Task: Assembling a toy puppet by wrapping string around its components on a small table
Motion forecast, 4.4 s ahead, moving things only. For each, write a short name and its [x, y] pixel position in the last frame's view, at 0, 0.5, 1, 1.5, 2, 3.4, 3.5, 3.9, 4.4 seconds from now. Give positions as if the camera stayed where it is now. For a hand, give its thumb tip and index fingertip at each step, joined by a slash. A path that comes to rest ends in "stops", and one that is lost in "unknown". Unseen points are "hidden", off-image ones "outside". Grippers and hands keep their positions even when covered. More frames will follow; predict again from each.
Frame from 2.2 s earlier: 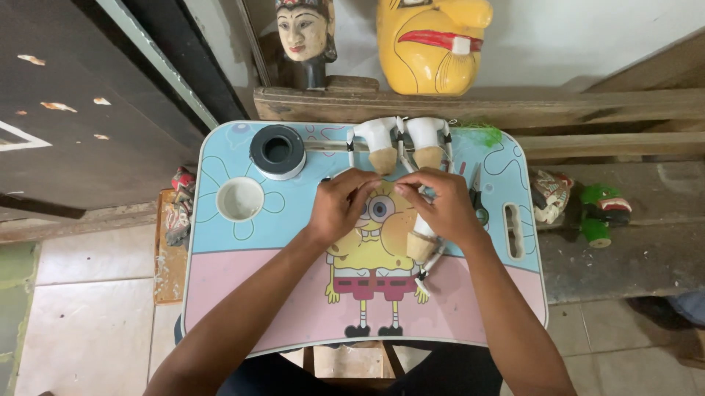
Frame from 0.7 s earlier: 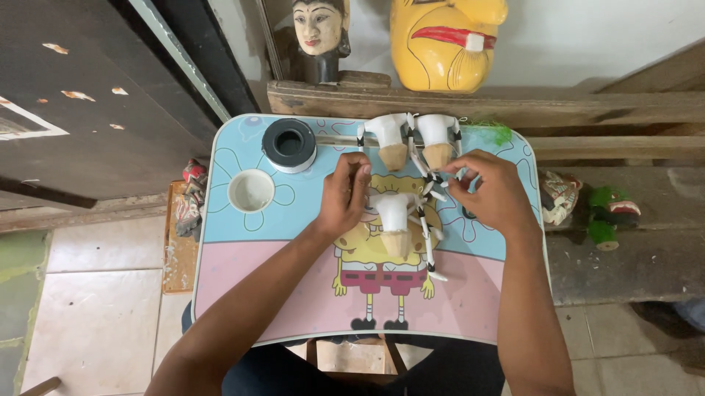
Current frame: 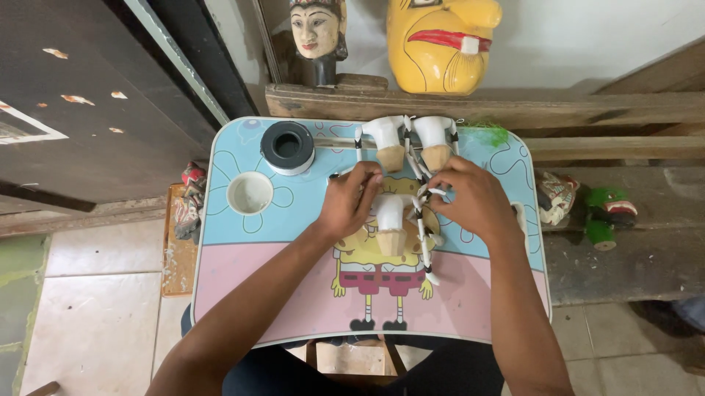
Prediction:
white and tan wooden puppet torso: [390, 223] [400, 237] [401, 238] [399, 240] [400, 239] [405, 240] [406, 239] [408, 239] [412, 236]
white jointed puppet arm with black bands: [432, 192] [441, 163] [408, 172] [383, 171] [381, 172] [390, 182] [391, 180] [395, 179] [402, 177]
left hand: [380, 178]/[382, 175] [396, 195]/[404, 194] [398, 198]/[402, 196] [392, 184]/[396, 180] [390, 184]/[394, 179] [364, 166]/[370, 136] [379, 177]/[382, 150] [374, 173]/[383, 160] [389, 180]/[396, 168]
right hand: [436, 199]/[434, 190] [463, 155]/[464, 149] [430, 164]/[437, 153] [393, 190]/[395, 181] [394, 188]/[392, 184] [406, 188]/[400, 185] [409, 186]/[403, 183] [415, 181]/[410, 180] [427, 173]/[422, 170]

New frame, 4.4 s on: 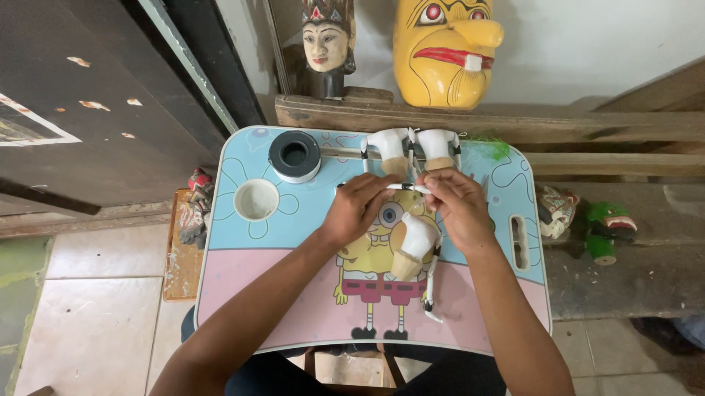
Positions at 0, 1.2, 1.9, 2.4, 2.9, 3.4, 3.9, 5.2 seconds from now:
white and tan wooden puppet torso: [414, 245] [411, 242] [413, 243] [409, 241] [406, 234] stops
white jointed puppet arm with black bands: [405, 187] [396, 192] [395, 203] [393, 208] [385, 195] [387, 200] stops
left hand: [393, 190]/[400, 178] [399, 197]/[403, 182] [395, 210]/[404, 178] [401, 202]/[404, 188] [393, 180]/[397, 167] [397, 188]/[402, 177] stops
right hand: [430, 184]/[425, 180] [419, 183]/[417, 181] [420, 184]/[421, 178] [410, 183]/[412, 177] [412, 175]/[414, 168] [409, 177]/[412, 171] [409, 183]/[410, 178] [409, 183]/[410, 178]

